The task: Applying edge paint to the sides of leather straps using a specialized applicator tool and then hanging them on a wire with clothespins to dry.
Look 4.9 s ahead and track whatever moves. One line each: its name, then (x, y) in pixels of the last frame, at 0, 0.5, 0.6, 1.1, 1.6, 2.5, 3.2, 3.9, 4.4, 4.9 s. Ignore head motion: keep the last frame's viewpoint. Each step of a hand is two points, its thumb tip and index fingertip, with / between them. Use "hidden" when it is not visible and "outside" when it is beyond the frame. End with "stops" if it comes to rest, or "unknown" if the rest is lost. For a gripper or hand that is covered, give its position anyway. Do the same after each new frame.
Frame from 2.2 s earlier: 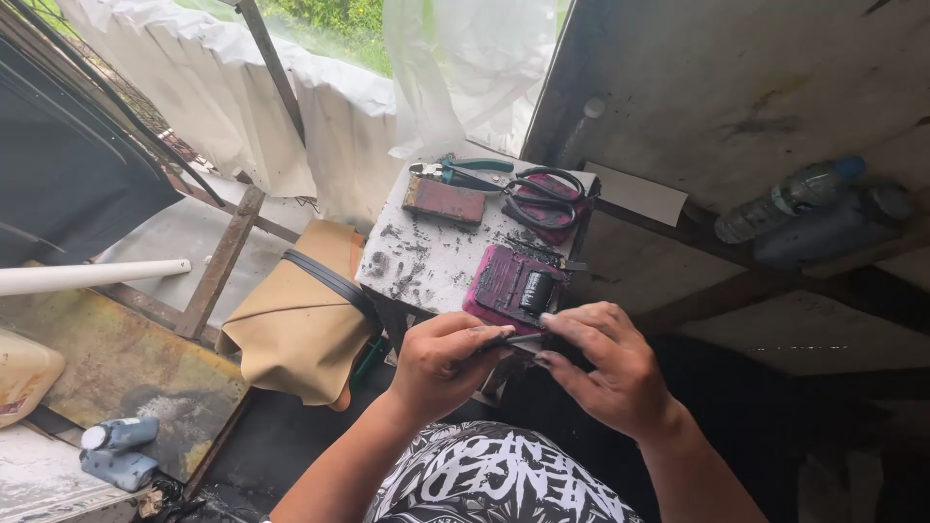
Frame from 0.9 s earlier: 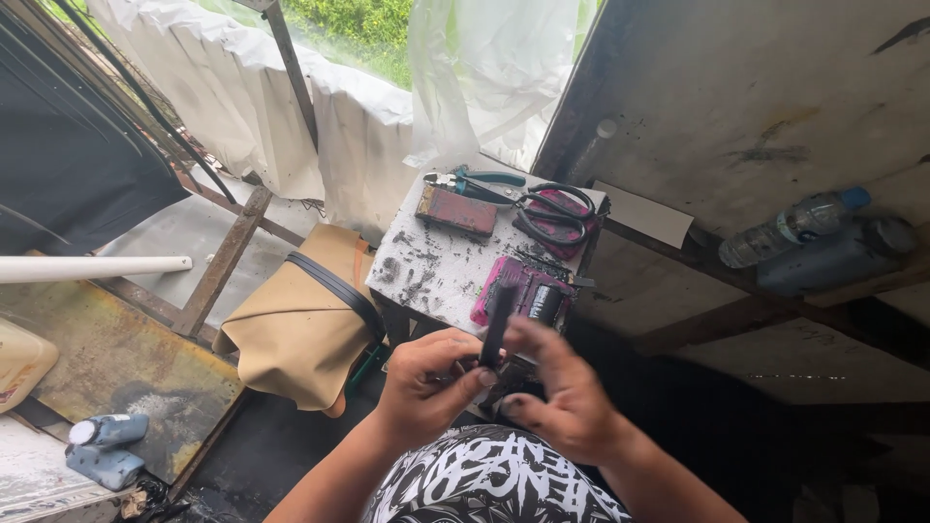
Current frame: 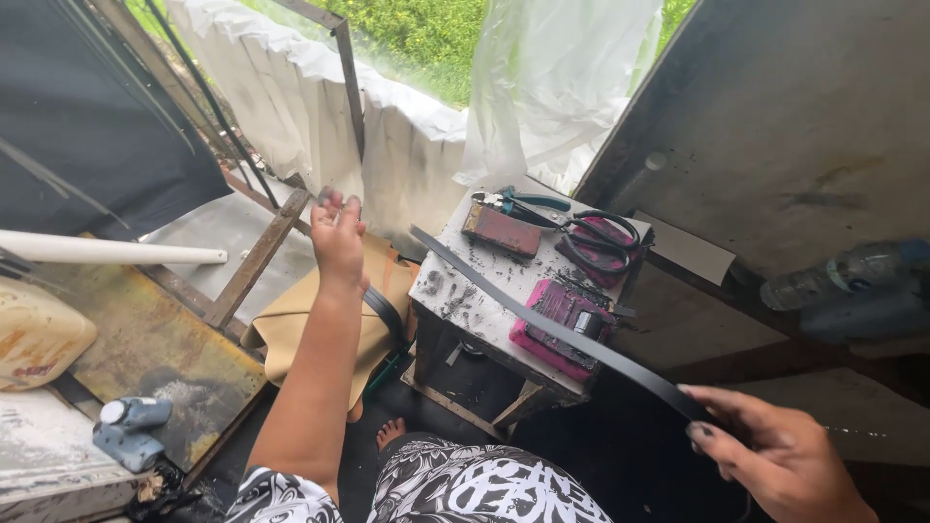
black leather strap: (610, 357) (619, 333) (613, 309) (643, 320) (647, 306) (662, 303) (635, 308) (561, 288) (538, 288) (527, 288)
left hand: (350, 199)/(335, 189) (562, 311)/(575, 294) (522, 268)/(530, 253) (620, 314)/(628, 298) (588, 299)/(604, 269) (587, 284)/(600, 269) (576, 288)/(584, 275) (507, 271)/(512, 260) (487, 270)/(489, 264) (476, 264)/(476, 259)
right hand: (702, 434)/(689, 392) (659, 378)/(653, 344) (695, 381)/(687, 351) (678, 344)/(672, 320) (714, 336)/(714, 324) (721, 351)/(734, 321) (697, 343)/(697, 321) (627, 311)/(620, 313) (604, 316)/(596, 314) (591, 318)/(580, 313)

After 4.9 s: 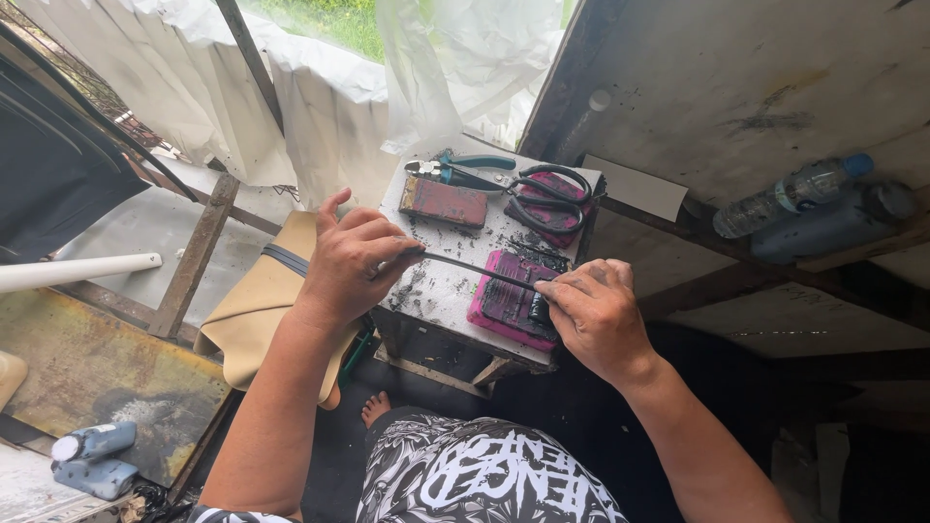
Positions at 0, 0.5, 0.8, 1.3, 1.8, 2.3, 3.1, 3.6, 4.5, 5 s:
black leather strap: (480, 270) (506, 283) (561, 304) (605, 323) (580, 306) (492, 278) (584, 317) (615, 331) (502, 274) (494, 279)
left hand: (420, 252)/(419, 247) (447, 262)/(448, 260) (501, 277)/(498, 282) (554, 303)/(551, 301) (558, 299)/(564, 291) (426, 257)/(429, 247) (521, 288)/(518, 291) (565, 302)/(552, 300) (437, 259)/(438, 243) (432, 256)/(431, 255)
right hand: (550, 293)/(539, 290) (574, 303)/(566, 304) (630, 329)/(619, 329) (677, 350)/(671, 343) (615, 312)/(599, 308) (573, 309)/(558, 301) (661, 349)/(648, 341) (688, 353)/(667, 341) (591, 308)/(571, 296) (578, 311)/(559, 301)

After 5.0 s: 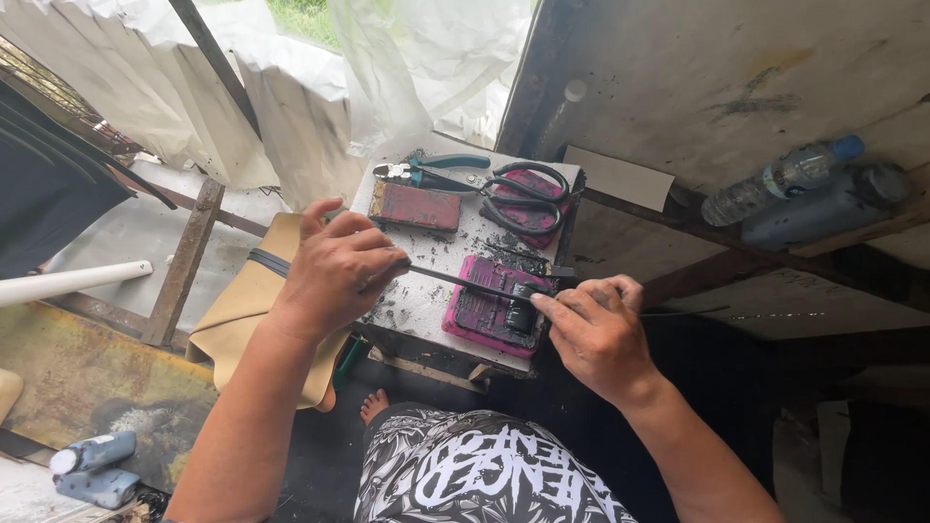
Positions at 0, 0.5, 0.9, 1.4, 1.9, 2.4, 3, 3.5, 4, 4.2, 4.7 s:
black leather strap: (468, 285) (563, 316) (597, 328) (587, 327) (488, 286) (496, 293) (592, 322) (599, 333) (555, 329) (549, 320) (566, 314)
left hand: (403, 263)/(401, 262) (488, 290)/(485, 292) (522, 300)/(520, 295) (541, 301)/(531, 299) (407, 265)/(406, 248) (422, 266)/(419, 264) (511, 293)/(510, 295) (559, 314)/(550, 301) (379, 332)/(365, 306) (386, 330)/(369, 320) (401, 276)/(395, 243)
right hand: (557, 314)/(536, 305) (646, 347)/(628, 340) (671, 353)/(657, 342) (636, 333)/(609, 322) (583, 315)/(564, 303) (585, 322)/(567, 316) (673, 354)/(657, 346) (664, 348)/(635, 334) (660, 362)/(628, 340) (663, 358)/(632, 333) (645, 338)/(614, 316)

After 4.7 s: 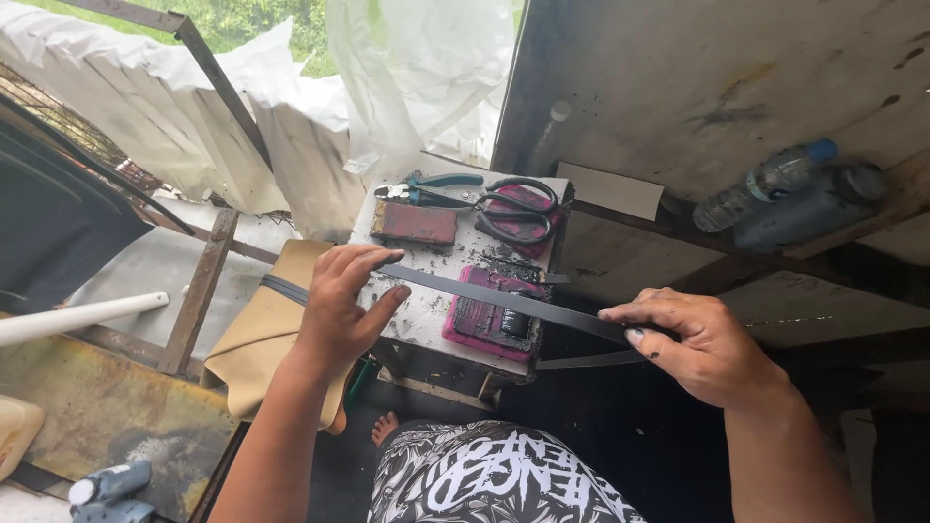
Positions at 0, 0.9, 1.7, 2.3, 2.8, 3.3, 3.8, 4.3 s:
black leather strap: (559, 315) (541, 314) (515, 302) (527, 312) (594, 332) (631, 344) (622, 343) (559, 326)
left hand: (405, 288)/(398, 257) (370, 248)/(374, 290) (390, 261)/(387, 258) (399, 275)/(400, 274) (467, 292)/(468, 294) (517, 307)/(507, 301) (531, 312)/(519, 303) (494, 306)/(498, 289)
right hand: (636, 335)/(605, 316) (621, 333)/(595, 319) (586, 327)/(563, 315) (594, 333)/(573, 326) (667, 356)/(646, 352) (696, 373)/(684, 357) (686, 352)/(656, 343) (593, 332)/(571, 322)

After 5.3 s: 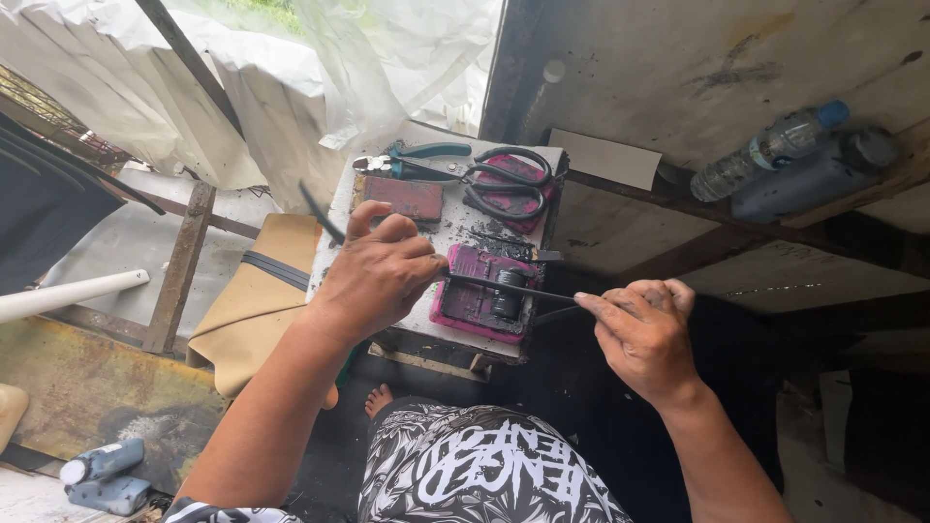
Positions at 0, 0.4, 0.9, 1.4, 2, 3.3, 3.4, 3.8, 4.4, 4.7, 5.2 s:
black leather strap: (545, 295) (589, 306) (618, 313) (581, 303) (485, 276) (627, 329) (630, 330) (638, 320) (563, 299) (534, 284) (496, 280)
left hand: (436, 269)/(430, 273) (488, 285)/(481, 287) (518, 278)/(507, 270) (509, 270)/(505, 262) (352, 241)/(352, 234) (513, 288)/(507, 281) (518, 286)/(511, 279) (544, 274)/(535, 265) (394, 249)/(397, 232) (337, 229)/(338, 216) (320, 237)/(318, 230)
right hand: (602, 309)/(581, 303) (652, 322)/(631, 318) (664, 326)/(649, 314) (615, 312)/(589, 296) (537, 295)/(518, 283) (680, 349)/(664, 339) (679, 349)/(666, 336) (681, 316)/(647, 307) (599, 306)/(579, 296) (583, 298)/(563, 289) (558, 299)/(538, 292)

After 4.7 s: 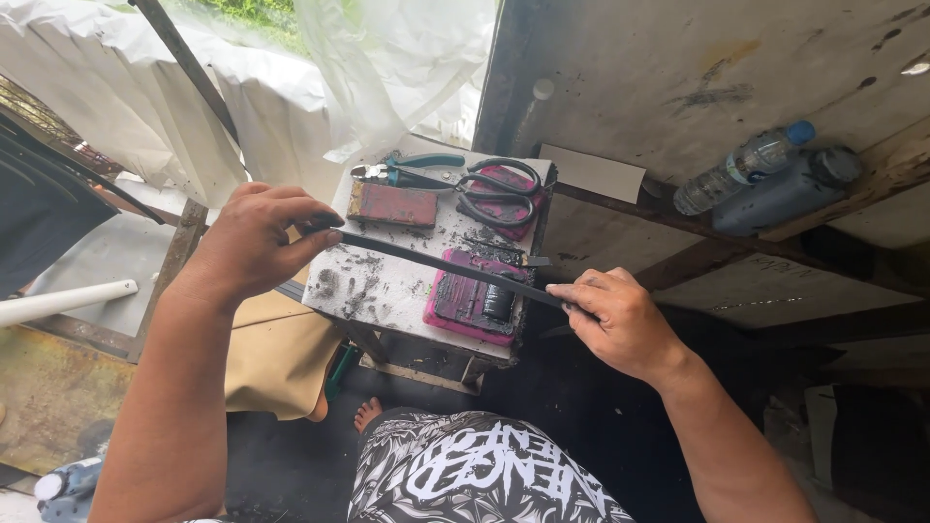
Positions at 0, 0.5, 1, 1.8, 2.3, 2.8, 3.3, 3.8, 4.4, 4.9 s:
black leather strap: (523, 289) (487, 285) (549, 305) (645, 340) (721, 354) (808, 361) (850, 335) (837, 340) (864, 397) (796, 411)
left hand: (335, 233)/(337, 221) (317, 241)/(316, 235) (386, 259)/(380, 258) (499, 286)/(478, 296) (564, 313)/(556, 305) (635, 332)/(616, 331) (660, 351)/(601, 349) (649, 365)/(604, 370) (647, 368)/(617, 374) (578, 323)/(573, 307)
right hand: (570, 303)/(551, 295) (546, 305)/(527, 298) (608, 326)/(588, 318) (713, 363)/(692, 357) (790, 393)/(778, 374) (866, 422)/(866, 399) (862, 396)/(856, 377) (857, 390)/(860, 370) (920, 456)/(914, 432) (865, 484)/(850, 474)

